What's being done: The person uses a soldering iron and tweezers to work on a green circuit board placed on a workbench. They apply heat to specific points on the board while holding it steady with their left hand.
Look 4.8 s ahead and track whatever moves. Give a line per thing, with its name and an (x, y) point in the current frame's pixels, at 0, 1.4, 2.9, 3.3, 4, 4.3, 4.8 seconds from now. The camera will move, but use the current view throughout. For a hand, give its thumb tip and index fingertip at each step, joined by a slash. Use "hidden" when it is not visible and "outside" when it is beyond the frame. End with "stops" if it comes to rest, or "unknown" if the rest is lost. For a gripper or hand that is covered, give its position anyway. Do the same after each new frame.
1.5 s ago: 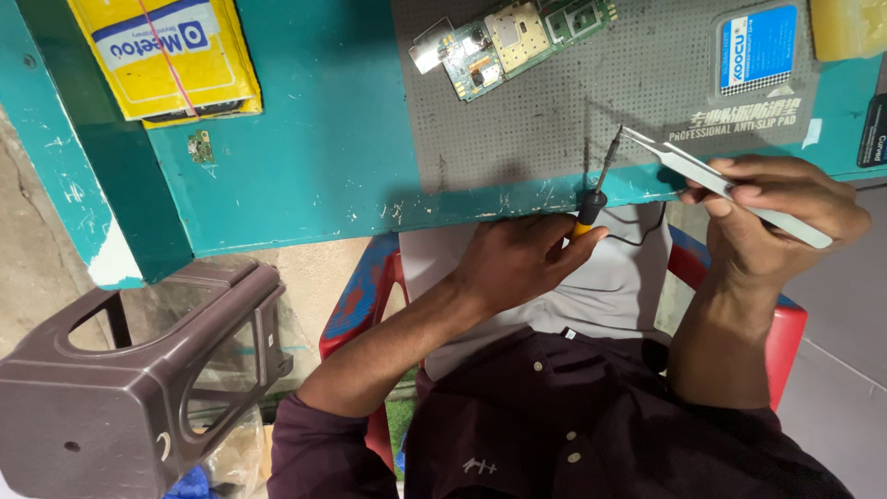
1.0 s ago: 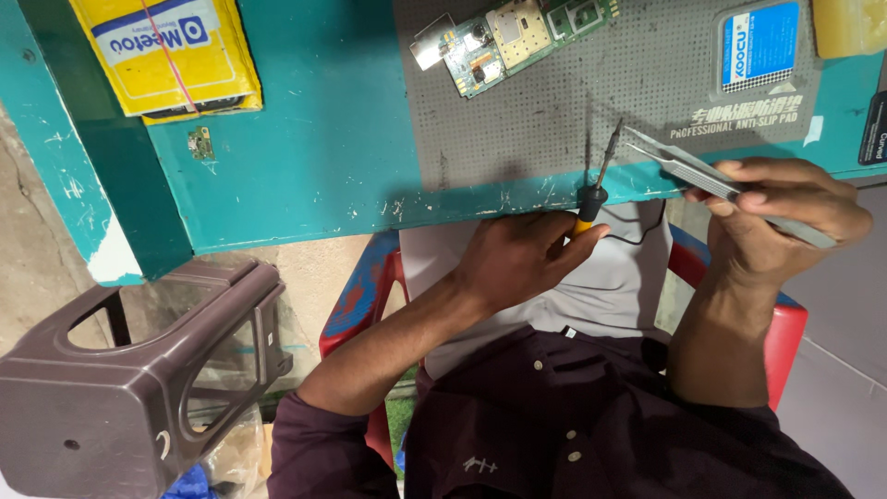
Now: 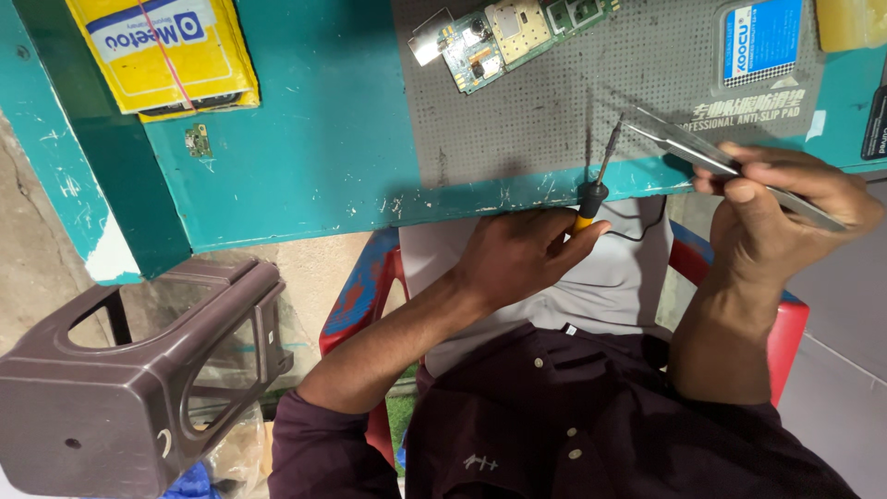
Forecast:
silver metal tweezers: (735, 171) (745, 165) (718, 161) (718, 159) (731, 159) (733, 155) (728, 168)
right hand: (737, 187)/(755, 167) (755, 167)/(762, 156) (710, 159)/(732, 150) (713, 154)/(735, 150) (719, 161)/(738, 154) (721, 161)/(744, 155) (718, 169)/(742, 158)

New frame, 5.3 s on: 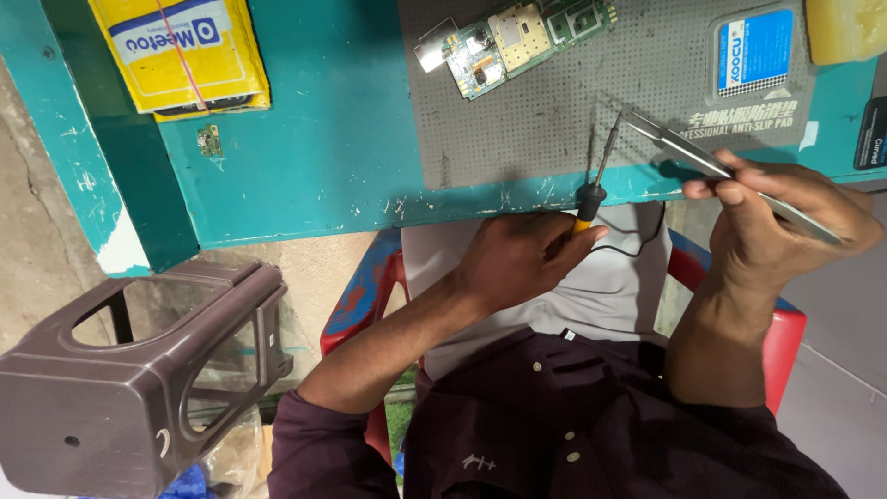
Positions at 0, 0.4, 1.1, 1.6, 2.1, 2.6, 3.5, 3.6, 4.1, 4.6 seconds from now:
silver metal tweezers: (732, 177) (736, 172) (755, 167) (759, 167) (752, 164) (752, 165) (796, 144) (796, 147) (867, 155) (791, 158)
right hand: (728, 179)/(743, 167) (738, 169)/(751, 160) (773, 159)/(777, 163) (775, 162)/(776, 162) (764, 154)/(767, 158) (765, 158)/(770, 159) (842, 152)/(839, 149) (843, 156)/(836, 150) (847, 182)/(835, 169) (770, 148)/(767, 143)

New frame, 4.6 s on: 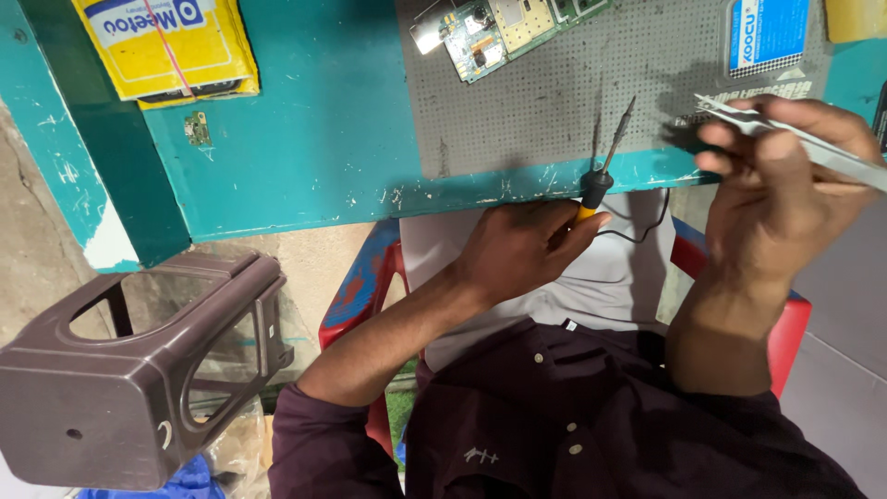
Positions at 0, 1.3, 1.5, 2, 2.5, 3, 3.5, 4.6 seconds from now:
silver metal tweezers: (801, 143) (770, 149) (770, 147) (772, 140) (779, 136) (771, 136) stops
right hand: (779, 132)/(776, 127) (716, 118)/(721, 113) (714, 115)/(722, 106) (717, 109)/(726, 103) (738, 109)/(740, 109) (725, 109)/(730, 103) (718, 110)/(720, 104) (723, 115)/(730, 110)

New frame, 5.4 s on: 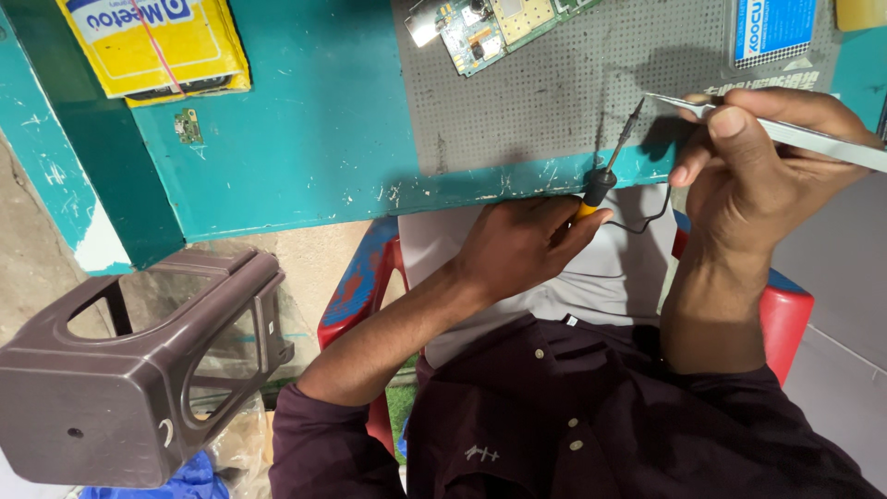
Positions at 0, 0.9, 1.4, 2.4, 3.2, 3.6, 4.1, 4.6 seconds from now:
silver metal tweezers: (773, 132) (770, 128) (770, 129) (774, 123) (770, 124) (774, 128) (779, 143) (773, 151)
right hand: (729, 105)/(737, 100) (727, 103)/(733, 97) (731, 103)/(733, 104) (735, 99)/(737, 100) (727, 100)/(729, 101) (726, 101)/(732, 95) (707, 116)/(716, 107) (705, 124)/(720, 112)

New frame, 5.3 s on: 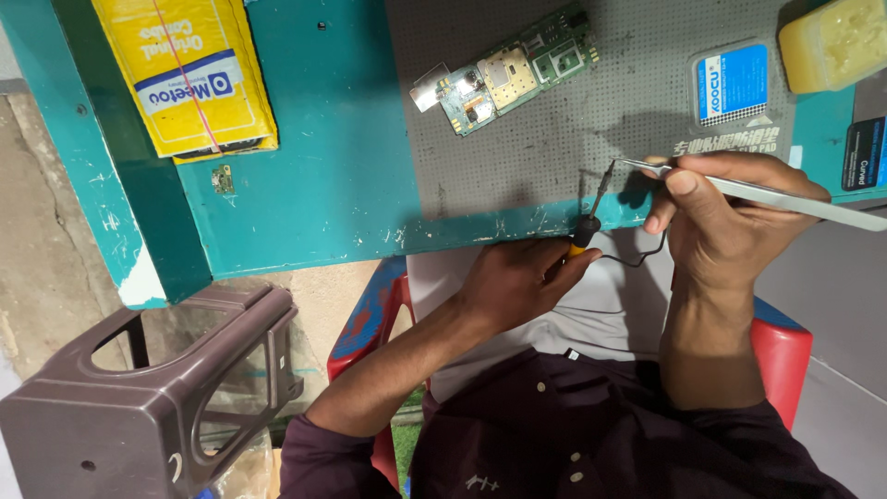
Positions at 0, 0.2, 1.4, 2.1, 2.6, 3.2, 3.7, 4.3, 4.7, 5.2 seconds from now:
soldering iron with yellow and black handle: (586, 226) (587, 227) (586, 226) (588, 224) (588, 225) (580, 229) (582, 230) (619, 256) (630, 252) (674, 204)
left hand: (593, 262)/(564, 266) (595, 262)/(563, 266) (594, 262)/(563, 267) (594, 263)/(568, 263) (594, 264)/(567, 264) (588, 262)/(559, 267) (596, 267)/(567, 273) (612, 305)/(595, 290) (620, 319)/(613, 299) (535, 160)/(526, 90)
right hand: (682, 169)/(689, 158) (683, 170)/(687, 159) (679, 173)/(693, 163) (687, 171)/(700, 160) (701, 162)/(727, 150) outside unknown

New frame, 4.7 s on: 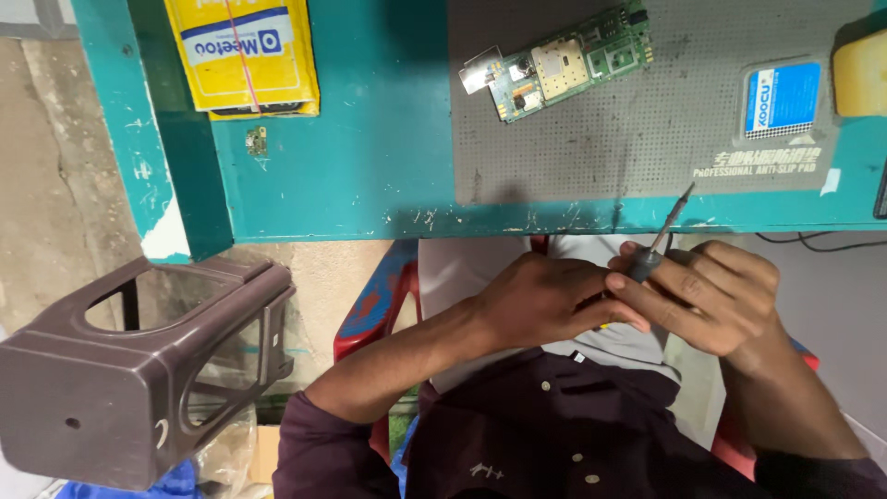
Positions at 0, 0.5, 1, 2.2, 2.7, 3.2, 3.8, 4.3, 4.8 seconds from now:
soldering iron with yellow and black handle: (646, 261) (695, 218) (676, 214) (673, 210) (705, 198) (721, 199) (665, 235) (664, 235) (679, 239)
long green phone circuit board: (570, 65) (570, 65) (570, 65) (570, 65) (571, 70) (575, 141) (566, 173) (571, 185) (572, 185)
left hand: (629, 326)/(623, 306) (566, 158)/(569, 86) (601, 241)/(640, 178) (555, 164)/(558, 132) (552, 115)/(546, 29) (553, 164)/(546, 138) (549, 193)/(556, 162) (549, 206)/(560, 180) (554, 209)/(569, 184)
right hand: (630, 268)/(617, 272) (651, 259)/(681, 231) (629, 245)/(664, 233) (631, 237)/(656, 228) (671, 234)/(709, 204) (688, 237)/(726, 205) (652, 261)/(678, 243) (653, 258)/(676, 243) (669, 269)/(690, 248)

